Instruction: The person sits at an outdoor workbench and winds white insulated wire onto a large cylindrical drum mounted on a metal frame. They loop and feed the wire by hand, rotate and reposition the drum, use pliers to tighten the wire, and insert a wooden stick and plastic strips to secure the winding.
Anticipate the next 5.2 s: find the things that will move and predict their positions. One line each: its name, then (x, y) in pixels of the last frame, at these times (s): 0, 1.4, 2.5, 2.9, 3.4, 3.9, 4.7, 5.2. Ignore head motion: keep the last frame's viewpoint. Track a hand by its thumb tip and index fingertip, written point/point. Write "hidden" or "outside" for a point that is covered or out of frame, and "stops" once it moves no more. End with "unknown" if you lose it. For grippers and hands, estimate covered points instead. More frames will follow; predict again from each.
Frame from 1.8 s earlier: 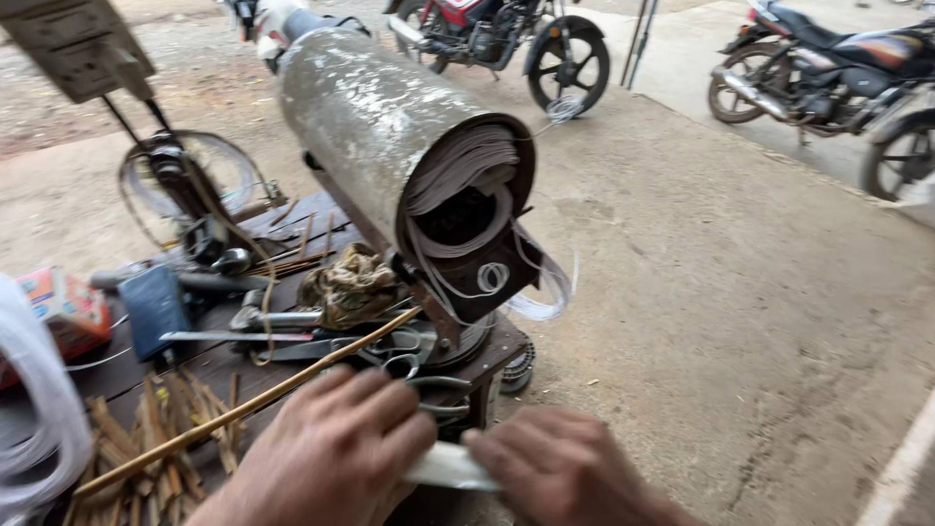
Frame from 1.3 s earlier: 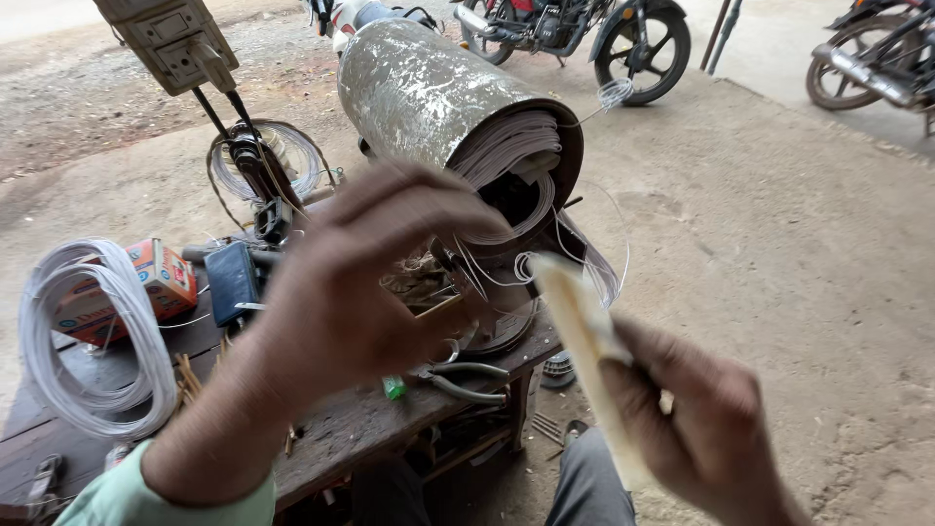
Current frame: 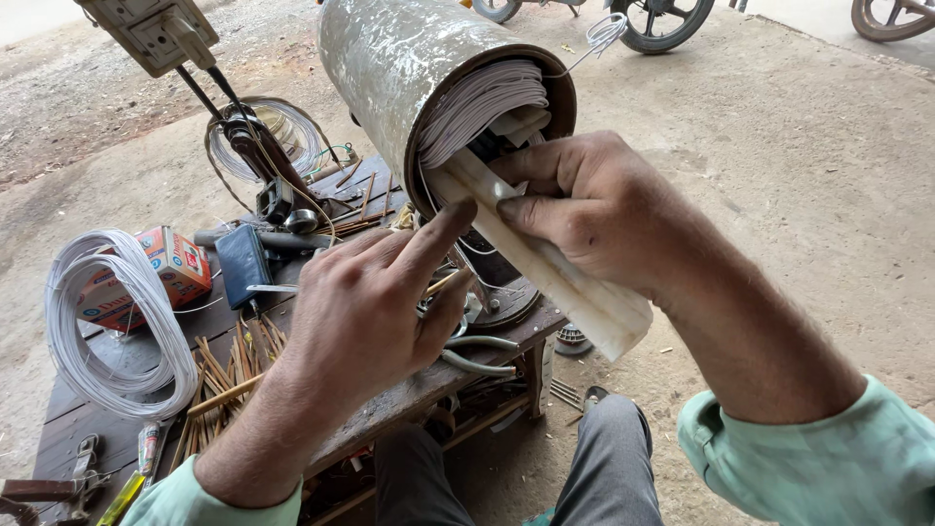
cream plastic strip: (538, 260) (514, 276) (470, 197) (448, 183) hidden hidden hidden hidden
large grey cylindrical drum with windings: (438, 80) (438, 80) (438, 80) (438, 80) (438, 80) (438, 80) (445, 88) (411, 94)
rusty metal swivel frame: (456, 231) (456, 231) (456, 231) (456, 231) (456, 231) (456, 231) (464, 235) (430, 262)
left hand: (468, 279)/(466, 202) (473, 290)/(434, 193) (423, 331)/(373, 239) (430, 352)/(387, 262) (406, 345)/(374, 272) (409, 348)/(389, 288) (519, 293)/(414, 214) (438, 301)/(347, 208)
right hand: (505, 214)/(474, 193) (500, 227)/(477, 199) (481, 177)/(482, 185) (467, 156)/(456, 160) (480, 185)/(486, 168) (451, 186)/(457, 180) (601, 276)/(668, 223) (660, 306)/(671, 280)

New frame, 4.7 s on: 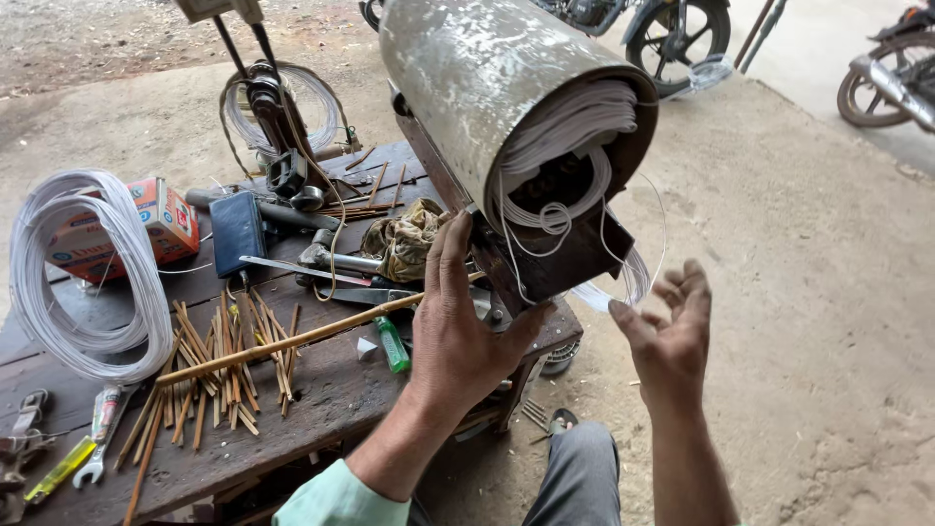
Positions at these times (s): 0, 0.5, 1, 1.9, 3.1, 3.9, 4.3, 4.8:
large grey cylindrical drum with windings: (514, 95) (484, 95) (472, 81) (472, 81) (448, 87) (458, 87) stops
rusty metal swivel frame: (519, 245) (492, 268) (442, 287) (442, 287) (476, 218) stops
coil of white wire: (621, 281) (621, 281) (621, 281) (621, 281) (621, 281) (539, 279) (553, 276) (550, 275)
small curled end of white wire: (554, 218) (554, 218) (469, 213) (399, 252) (305, 195) stops
left hand: (545, 311)/(459, 215) (466, 306)/(398, 197) (417, 277)/(435, 242) (416, 259)/(384, 213) (341, 263)/(337, 254) (544, 382)/(536, 363) (558, 384)/(566, 348) (509, 343)/(535, 333)
right hand: (614, 305)/(683, 264) (670, 343)/(684, 320) (492, 267)/(463, 226) (503, 321)/(514, 274) (561, 182)/(542, 152) (591, 151)/(583, 159) (595, 167)/(580, 152) (589, 199)/(576, 147)

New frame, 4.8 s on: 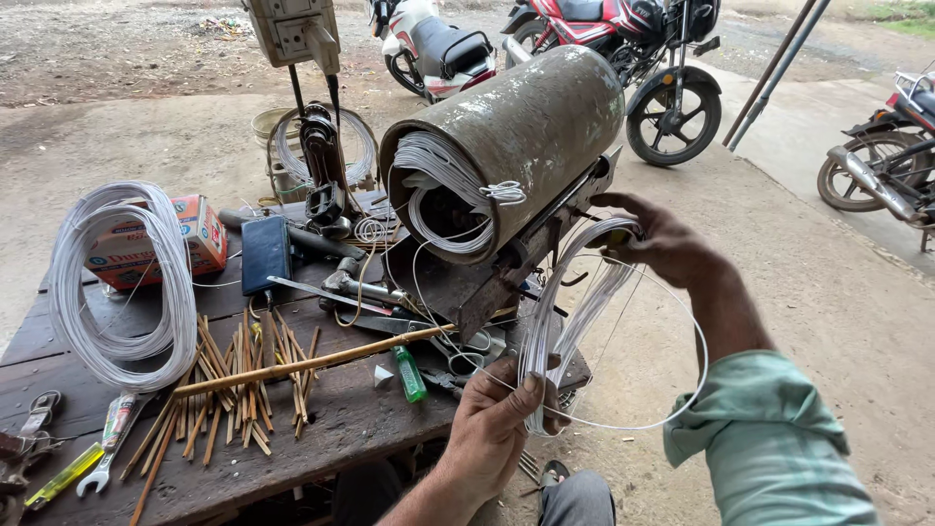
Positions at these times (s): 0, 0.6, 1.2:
coil of white wire: (573, 319) (586, 322) (600, 341)
left hand: (534, 379)/(557, 372) (517, 378)/(541, 369) (511, 391)/(536, 386)
right hand: (607, 253)/(595, 206) (629, 243)/(631, 229) (640, 270)/(646, 262)

